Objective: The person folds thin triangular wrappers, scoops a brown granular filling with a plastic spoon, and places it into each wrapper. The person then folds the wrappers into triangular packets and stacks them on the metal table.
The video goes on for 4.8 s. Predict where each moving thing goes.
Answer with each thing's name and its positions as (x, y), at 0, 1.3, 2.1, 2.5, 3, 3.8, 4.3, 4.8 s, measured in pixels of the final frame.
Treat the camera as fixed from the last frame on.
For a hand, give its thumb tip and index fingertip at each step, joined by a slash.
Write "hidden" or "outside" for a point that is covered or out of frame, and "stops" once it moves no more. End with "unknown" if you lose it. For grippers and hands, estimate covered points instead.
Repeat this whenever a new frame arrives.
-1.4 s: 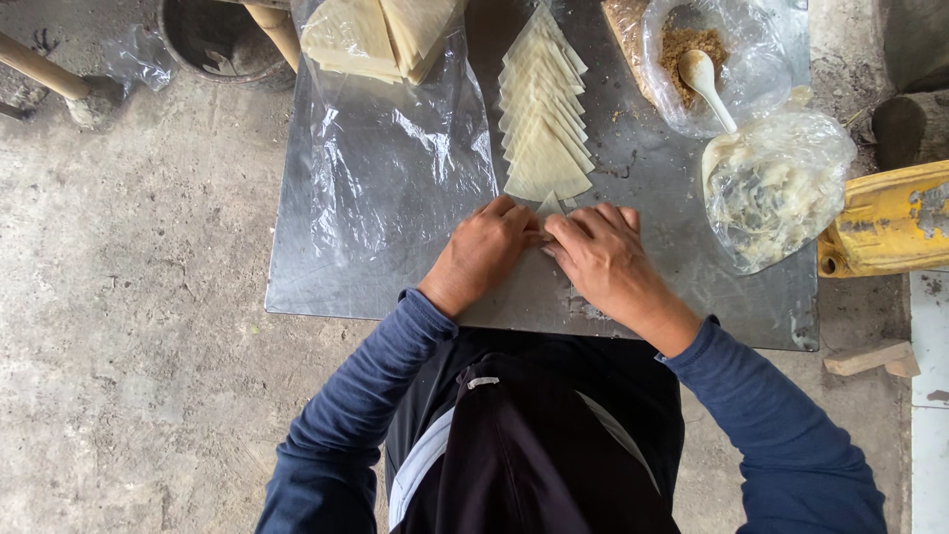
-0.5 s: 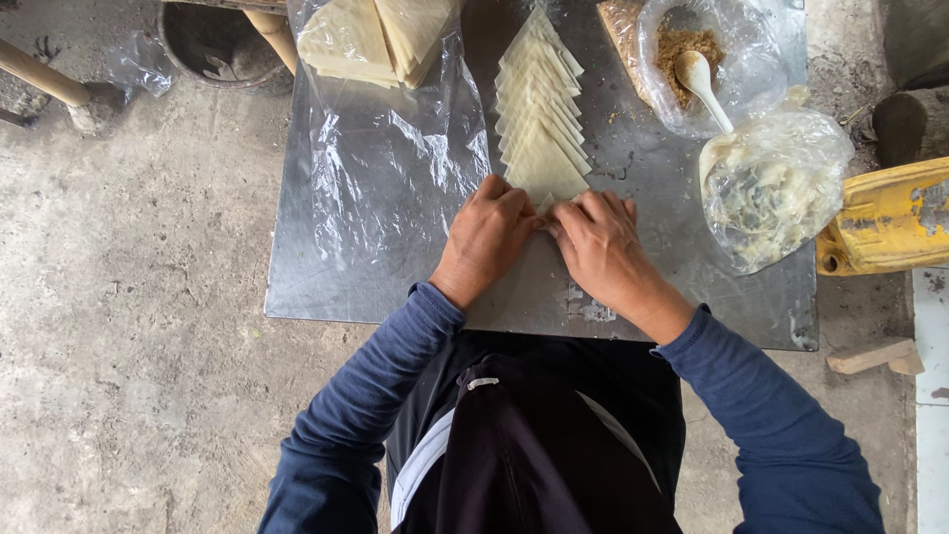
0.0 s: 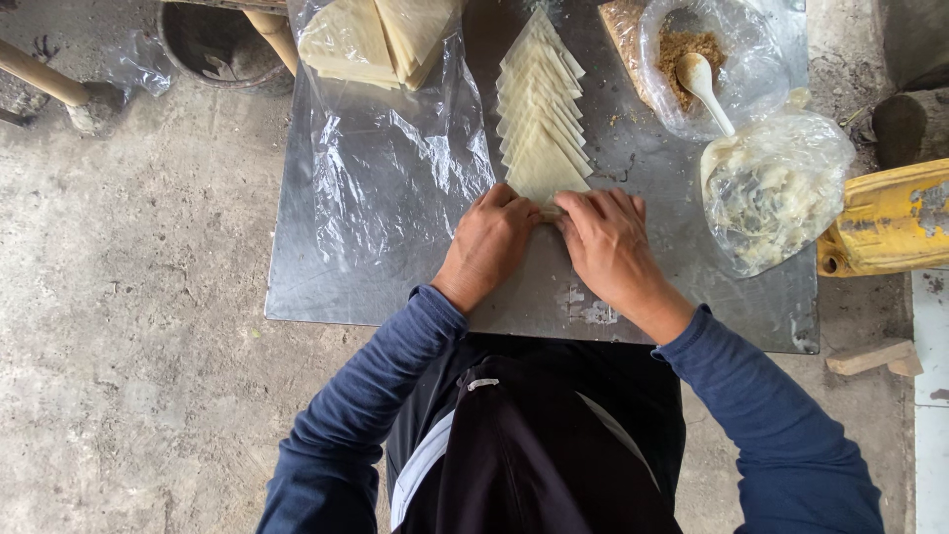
white plastic spoon: (704, 89) (704, 89) (704, 89) (711, 100) (721, 80) (699, 117) (567, 202) (557, 203)
thin triangular wrapper: (547, 214) (561, 186) hidden hidden hidden hidden hidden hidden
thin triangular wrapper: (546, 171) (546, 171) (546, 171) (551, 177) (541, 184) (548, 198) (546, 207) (544, 206)
left hand: (537, 217)/(533, 210) (515, 199)/(513, 168) (520, 190)/(509, 181) (519, 190)/(507, 179) (511, 203)/(507, 191) (516, 210)/(509, 199) (508, 210)/(502, 194) (507, 207)/(502, 195)
right hand: (559, 224)/(558, 206) (572, 192)/(578, 181) (530, 345)/(536, 323) (721, 158)/(729, 145) (754, 114)/(750, 110) (728, 143)/(728, 143) (604, 225)/(590, 208) (586, 219)/(584, 212)

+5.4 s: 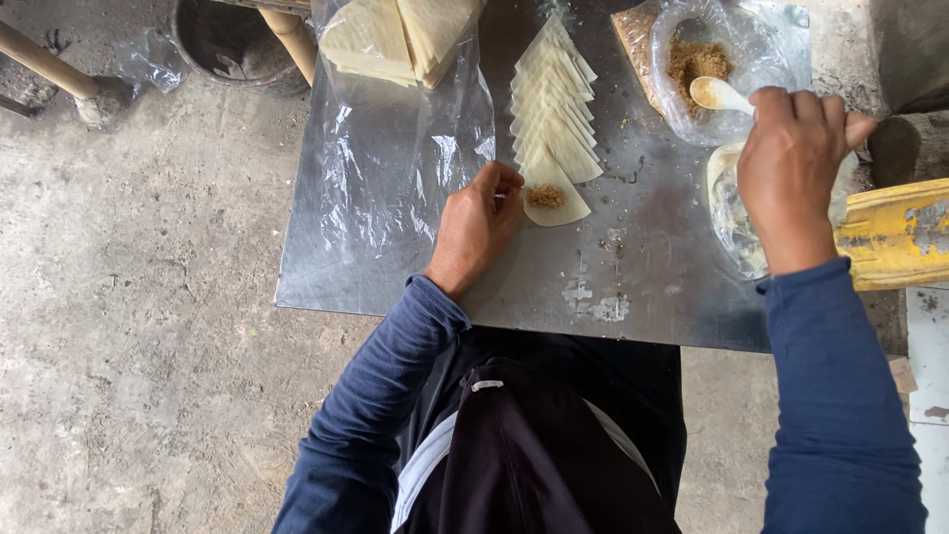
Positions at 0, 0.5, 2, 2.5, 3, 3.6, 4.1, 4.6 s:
left hand: (520, 192)/(515, 181) (524, 196)/(523, 178) (543, 230)/(542, 200) (545, 218)/(548, 199) (540, 201)/(537, 193) (544, 208)/(540, 196) (545, 198)/(537, 186) (541, 191)/(530, 188)
right hand: (762, 122)/(758, 115) (591, 220)/(581, 203) (567, 217)/(564, 200) (571, 208)/(562, 200) (562, 205)/(561, 188) (558, 214)/(559, 194) (557, 211)/(557, 186) (555, 210)/(560, 184)

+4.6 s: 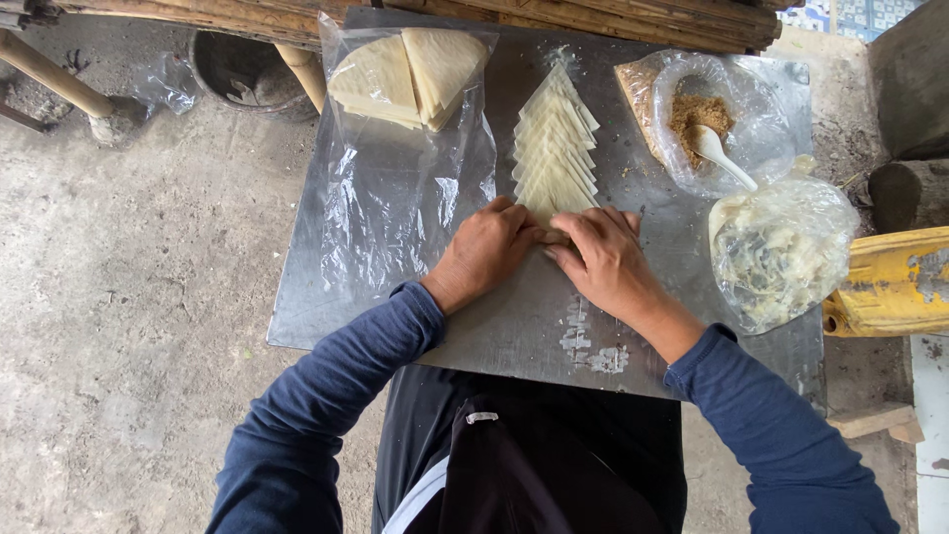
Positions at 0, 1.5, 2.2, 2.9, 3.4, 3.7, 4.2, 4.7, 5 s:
thin triangular wrapper: (547, 236) (550, 217) (548, 227) (543, 208) (569, 425) hidden hidden hidden hidden
thin triangular wrapper: hidden hidden hidden hidden (561, 212) (561, 212) (559, 220) (556, 223) (574, 228)
left hand: (538, 232)/(527, 228) (540, 225)/(535, 209) (535, 240)/(541, 215) (533, 229)/(537, 198) (536, 237)/(513, 223) (525, 227)/(513, 215) (525, 224)/(517, 207) (525, 224)/(518, 210) (556, 210)/(551, 197)
right hand: (551, 251)/(557, 227) (562, 229)/(563, 216) (551, 253)/(560, 224) (557, 223)/(554, 208) (586, 426)/(579, 425) (560, 348)/(562, 328) (571, 475)/(559, 440) (725, 172)/(740, 174) (732, 173)/(740, 178)

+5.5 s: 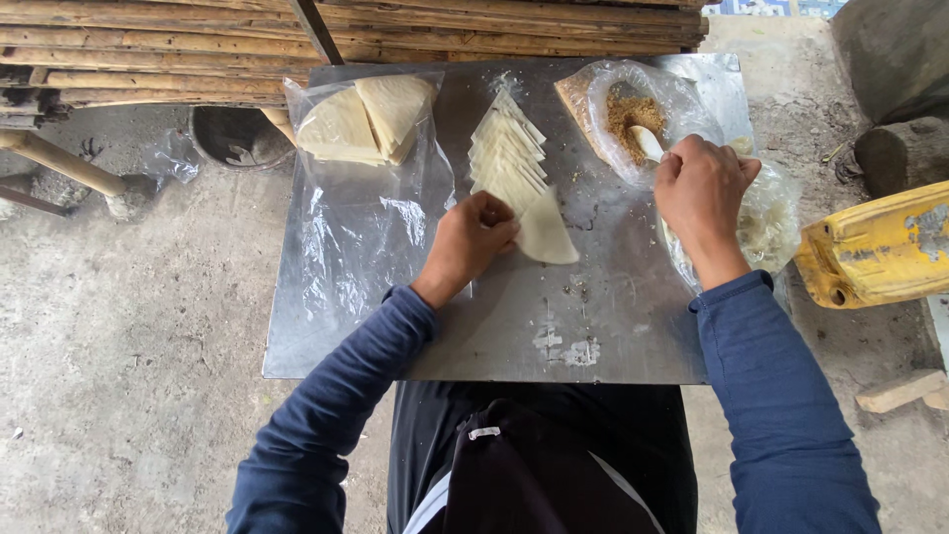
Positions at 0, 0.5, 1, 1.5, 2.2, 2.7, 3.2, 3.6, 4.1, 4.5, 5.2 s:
white plastic spoon: (655, 150) (654, 141) (546, 236) (539, 240) (657, 139) (643, 135) stops
thin triangular wrapper: (544, 233) (526, 240) (525, 242) (525, 238) (526, 238) (527, 236) (522, 236) stops
left hand: (514, 224)/(507, 220) (492, 247)/(486, 240) (494, 248)/(485, 238) (493, 246)/(486, 237) (497, 241)/(492, 230) (503, 246)/(498, 230) (506, 247)/(499, 231) (510, 250)/(503, 240) (514, 270)/(512, 243) (515, 256)/(513, 237) (517, 260)/(514, 245)
right hand: (669, 160)/(674, 167) (680, 154)/(677, 159) (572, 240)/(575, 239) (575, 247)/(573, 244) (688, 154)/(688, 149) (571, 263)/(561, 249) (560, 247)/(547, 234) (538, 253)/(536, 243) (537, 275)/(534, 253) (533, 273)/(534, 251) (536, 254)/(530, 245)

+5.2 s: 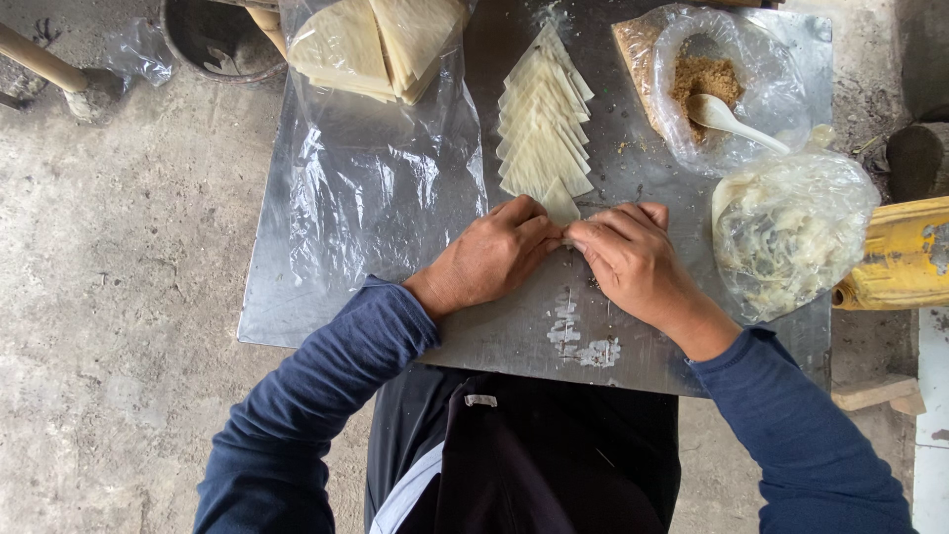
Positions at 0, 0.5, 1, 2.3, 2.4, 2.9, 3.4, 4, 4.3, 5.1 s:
thin triangular wrapper: (560, 220) (561, 227) (563, 218) (559, 205) (556, 203) (559, 194) (550, 183) (568, 164) (568, 396) hidden
left hand: (558, 249)/(555, 231) (551, 228)/(542, 204) (553, 230)/(545, 223) (551, 210)/(546, 198) (549, 208)/(542, 197) (543, 199)/(544, 186) (530, 195)/(534, 152) (527, 188)/(504, 175) (520, 187)/(514, 174) (516, 168)/(504, 142)
right hand: (578, 244)/(573, 233) (570, 227)/(572, 217) (566, 234)/(568, 219) (568, 214)/(567, 202) (567, 213)/(564, 200) (571, 197)/(568, 180) (567, 199)/(568, 156) (572, 173)/(576, 158) (589, 405)/(581, 391) (532, 494)/(520, 465)

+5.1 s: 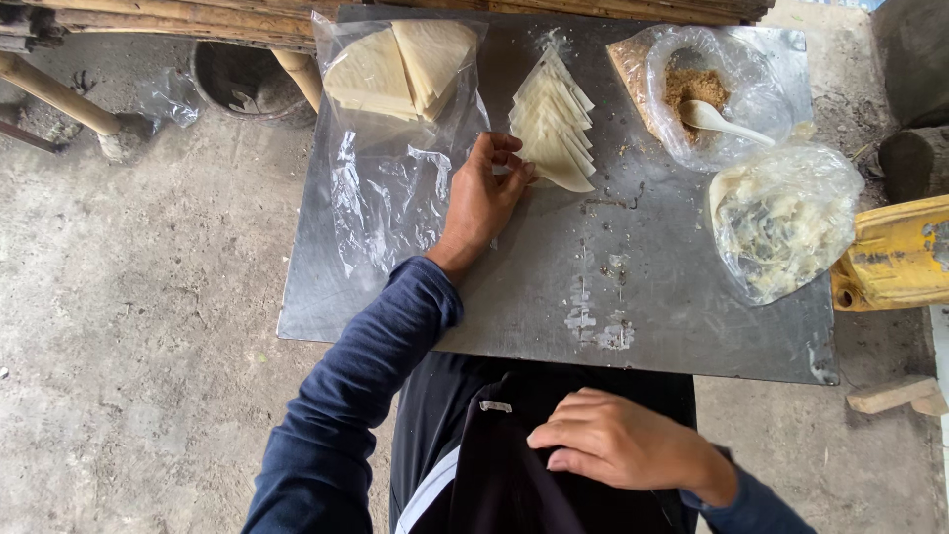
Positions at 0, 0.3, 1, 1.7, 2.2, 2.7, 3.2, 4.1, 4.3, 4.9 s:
white plastic spoon: (721, 123) (721, 123) (721, 123) (721, 123) (735, 103) (728, 110) (590, 201) (602, 197) (743, 102) (740, 109)
thin triangular wrapper: (559, 165) (551, 156) (605, 107) (567, 205) stops
left hand: (527, 168)/(516, 146) (531, 167)/(516, 145) (526, 165)/(527, 158) (535, 210)/(524, 188) stops
right hand: (557, 469)/(544, 443) (551, 202)/(555, 166) (607, 127)/(612, 125) (668, 145)/(672, 131) (756, 125)/(755, 130) (739, 124)/(739, 133) (606, 203)/(611, 204) (635, 202)/(644, 199) (780, 131)/(777, 139) (760, 136)/(757, 143)

